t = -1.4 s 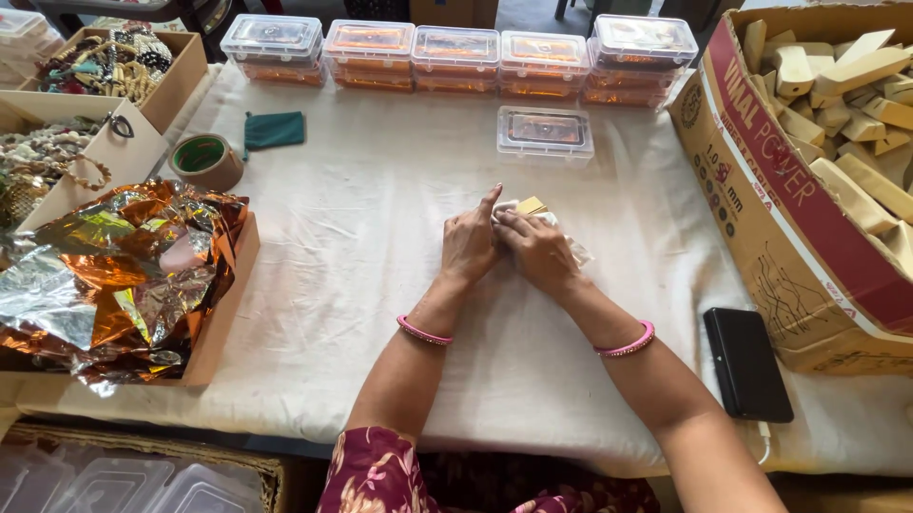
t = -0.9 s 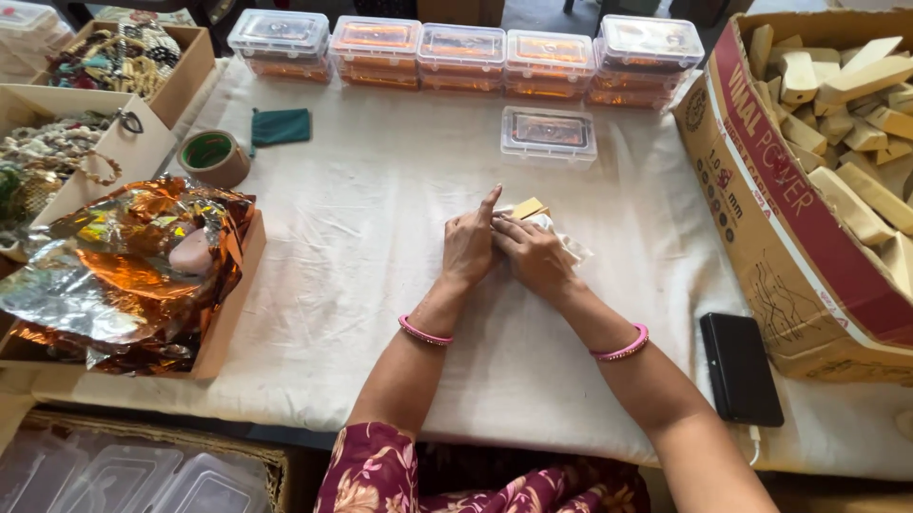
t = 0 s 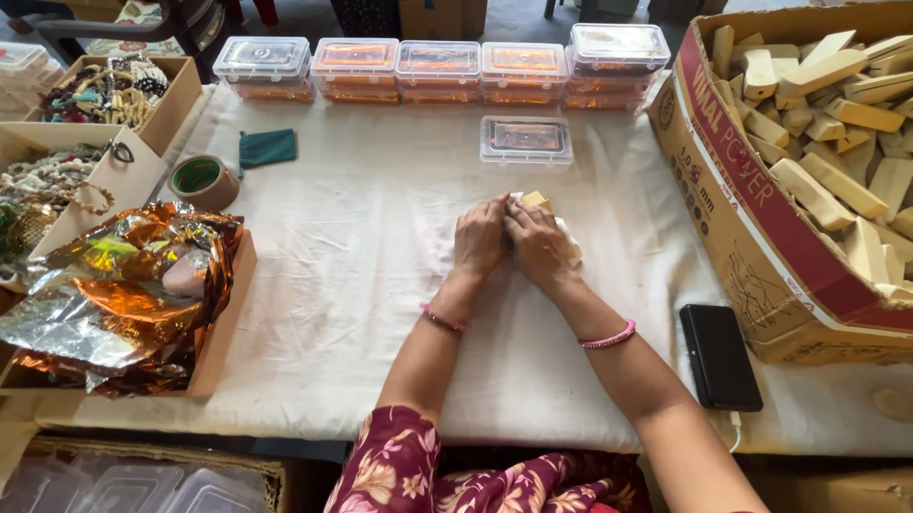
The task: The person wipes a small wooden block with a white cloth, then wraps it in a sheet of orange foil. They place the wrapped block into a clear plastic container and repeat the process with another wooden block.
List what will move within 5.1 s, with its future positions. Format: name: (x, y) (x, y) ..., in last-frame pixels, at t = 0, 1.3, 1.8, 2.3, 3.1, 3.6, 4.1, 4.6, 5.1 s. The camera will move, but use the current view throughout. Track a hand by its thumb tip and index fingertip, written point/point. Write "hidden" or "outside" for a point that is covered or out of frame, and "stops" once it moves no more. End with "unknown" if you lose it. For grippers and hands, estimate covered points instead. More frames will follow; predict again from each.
white cloth: (566, 239) (533, 228) (529, 214) (571, 211) stops
small wooden block: (532, 201) (475, 218) (476, 227) (468, 228) stops
orange foil sheet: (128, 299) (128, 299) (128, 299) (128, 299) (133, 301) (158, 308) (170, 317) (216, 310) (234, 323)
left hand: (505, 229)/(505, 190) (488, 229)/(471, 207) (477, 247)/(467, 211) (453, 249)/(445, 230) (301, 225)/(255, 197) (307, 227)/(257, 203) (332, 285)/(318, 277) (196, 286)/(154, 236) (193, 284)/(187, 261)
right hand: (514, 231)/(503, 211) (504, 239)/(497, 216) (523, 229)/(515, 216) (445, 285)/(438, 285) (237, 295)/(223, 299) (254, 315)/(241, 313) (280, 299)/(264, 299) (292, 318)/(282, 313) (306, 321)/(292, 322)

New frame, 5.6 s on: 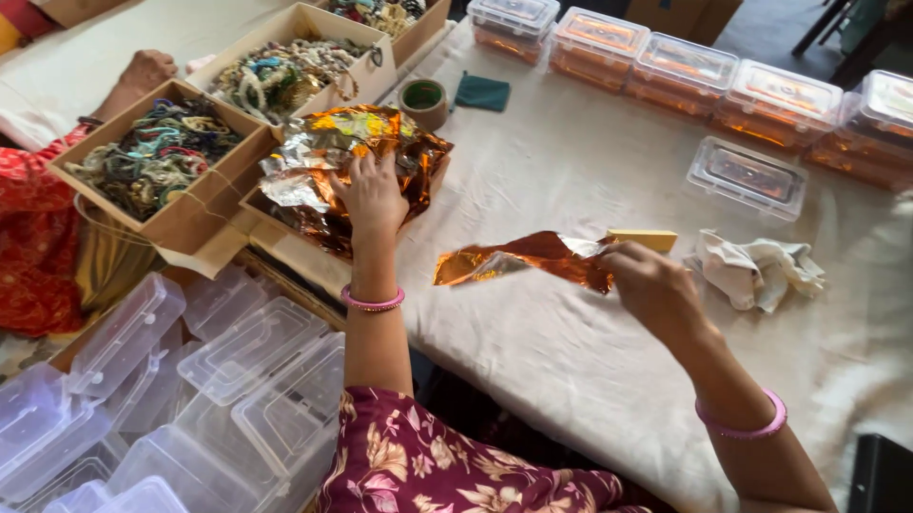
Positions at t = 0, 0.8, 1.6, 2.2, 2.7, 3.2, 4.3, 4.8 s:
small wooden block: (642, 241) (642, 241) (645, 240) (660, 247) (662, 237) (679, 238) (700, 227) (639, 250)
small wooden block: (657, 273) (657, 273) (646, 266) (663, 264) (666, 257) (664, 259) (693, 238) (636, 262)
orange foil sheet: (525, 259) (593, 185) (590, 202) (609, 227) (590, 212) (592, 205) (612, 222) (649, 232)
left hand: (391, 188)/(389, 157) (607, 203)/(599, 203) (597, 214)/(601, 206) (593, 202)/(592, 215) (611, 242)/(616, 227) (629, 255)/(618, 219) (646, 272)/(639, 236) (619, 287)/(614, 219)
right hand: (614, 265)/(603, 263) (713, 238)/(733, 218) (643, 272)/(672, 227) (653, 271)/(672, 238) (653, 269)/(670, 244) (652, 272)/(672, 265) (679, 256)/(714, 255) (633, 280)/(656, 260)

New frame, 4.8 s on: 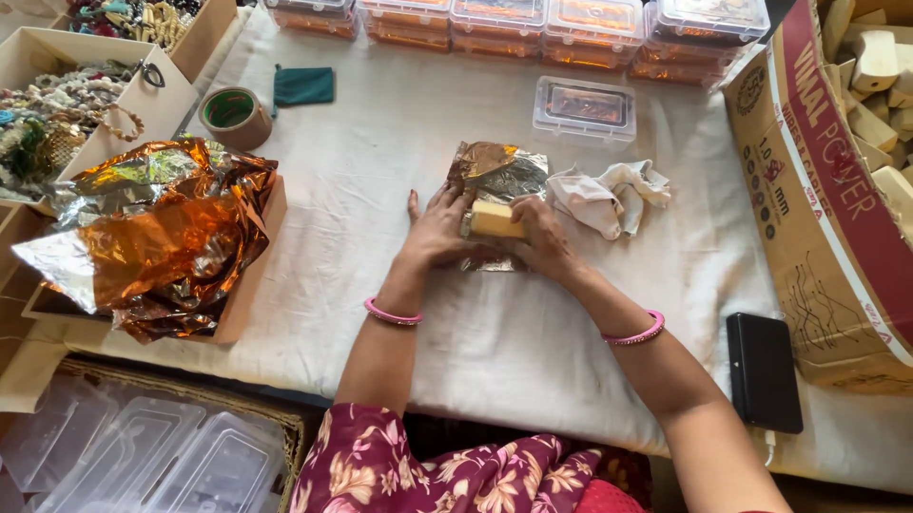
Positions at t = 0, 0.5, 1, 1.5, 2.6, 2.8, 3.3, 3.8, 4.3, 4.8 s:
left hand: (494, 252)/(469, 186) (488, 244)/(485, 214) (487, 262)/(482, 223) (483, 218)/(478, 215) (482, 219)/(487, 218) (477, 214)/(483, 204) (496, 249)/(498, 219) stops
right hand: (503, 241)/(516, 218) (496, 271)/(497, 243) (524, 240)/(521, 225) (522, 219)/(527, 220) (492, 252)/(497, 224) (496, 249)/(503, 220) (503, 247)/(507, 215) (504, 246)/(509, 218) (510, 230)/(519, 212) (504, 244)/(513, 206)

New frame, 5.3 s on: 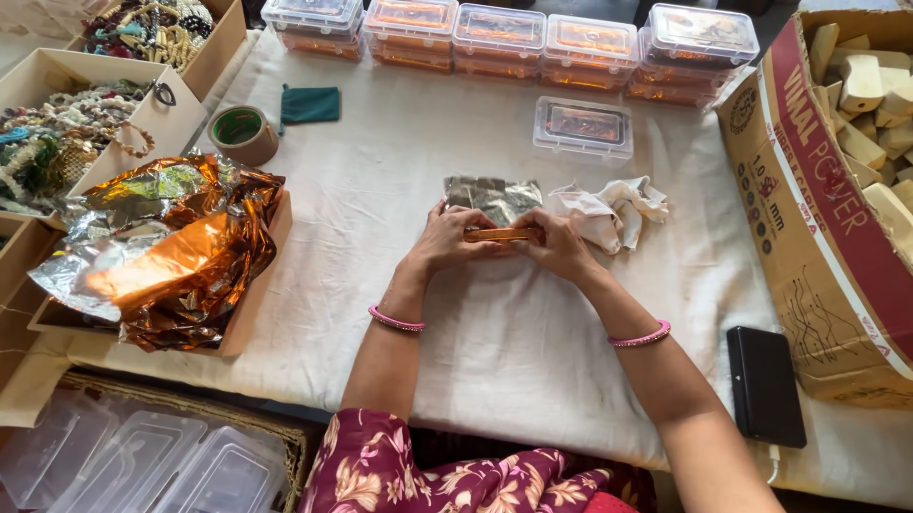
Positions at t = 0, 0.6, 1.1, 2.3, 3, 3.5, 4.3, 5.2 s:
orange foil sheet: (494, 217) (492, 221) (494, 226) (501, 223) (500, 225) (497, 228) (497, 243) (500, 236)
left hand: (494, 249)/(490, 229) (492, 232)/(485, 214) (481, 214)/(472, 218) (492, 250)/(491, 214) (498, 241)/(492, 210) (497, 232)/(481, 220) (497, 242)/(491, 237) (493, 246)/(492, 225)

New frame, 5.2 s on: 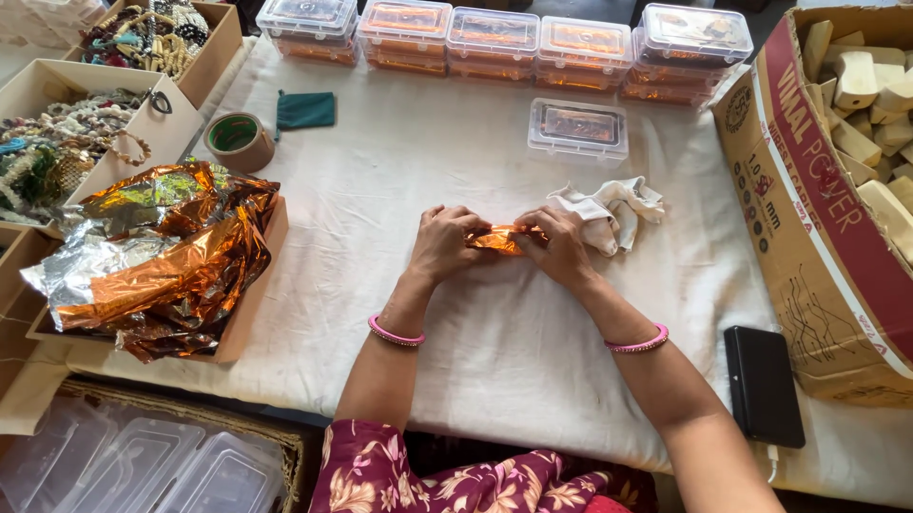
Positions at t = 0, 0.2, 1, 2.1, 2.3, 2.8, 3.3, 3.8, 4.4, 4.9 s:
white cloth: (609, 211) (609, 211) (609, 211) (609, 211) (631, 206) (710, 224) stops
orange foil sheet: (496, 239) (497, 243) (501, 239) (505, 225) (523, 226) (531, 228) (544, 236) (547, 243) (574, 197) (575, 198)
clear plastic container: (578, 131) (578, 131) (578, 131) (578, 131) (578, 131) (573, 128) (559, 156) (548, 173) (582, 185) (573, 182)
left hand: (490, 250)/(488, 228) (484, 246)/(487, 231) (493, 239)/(493, 232) (490, 235)/(496, 217) (490, 235)/(499, 216) (498, 237)/(506, 215) (509, 246)/(515, 221) (512, 254)/(518, 226) (545, 212)/(550, 187) (559, 193)/(554, 191)
right hand: (514, 237)/(519, 224) (514, 245)/(515, 214) (520, 234)/(513, 231) (515, 233)/(515, 218) (567, 196)/(571, 195) (584, 173)/(602, 132) (592, 185)/(587, 174) (582, 206)/(586, 201) (613, 204)/(628, 172) (593, 201)/(601, 189)

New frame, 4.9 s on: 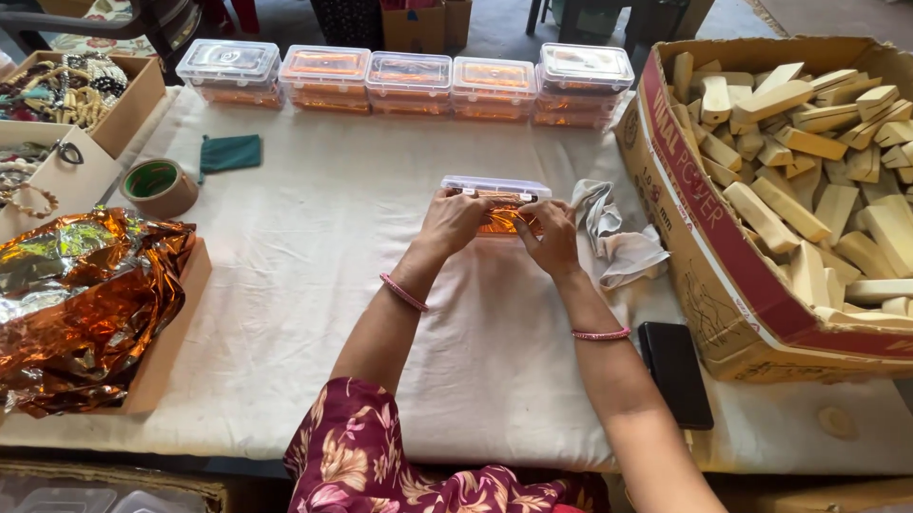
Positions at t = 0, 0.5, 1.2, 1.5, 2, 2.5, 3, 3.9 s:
orange foil sheet: (501, 219) (499, 218) (500, 221) (500, 221) (496, 186) (503, 137) (508, 148) (499, 58)
clear plastic container: (495, 205) (496, 206) (502, 205) (501, 207) (493, 180) (500, 132) (507, 141) (502, 50)
left hand: (486, 216)/(482, 215) (489, 210)/(485, 206) (488, 215)/(479, 220) (459, 222)/(461, 215) (471, 239)/(468, 220) (500, 253)/(485, 222) stops
right hand: (516, 221)/(522, 210) (515, 221)/(520, 208) (519, 221)/(529, 226) (526, 224)/(535, 221) (519, 207)/(501, 190) (513, 153)/(509, 144) (535, 157)/(521, 151) (516, 63)/(513, 53)

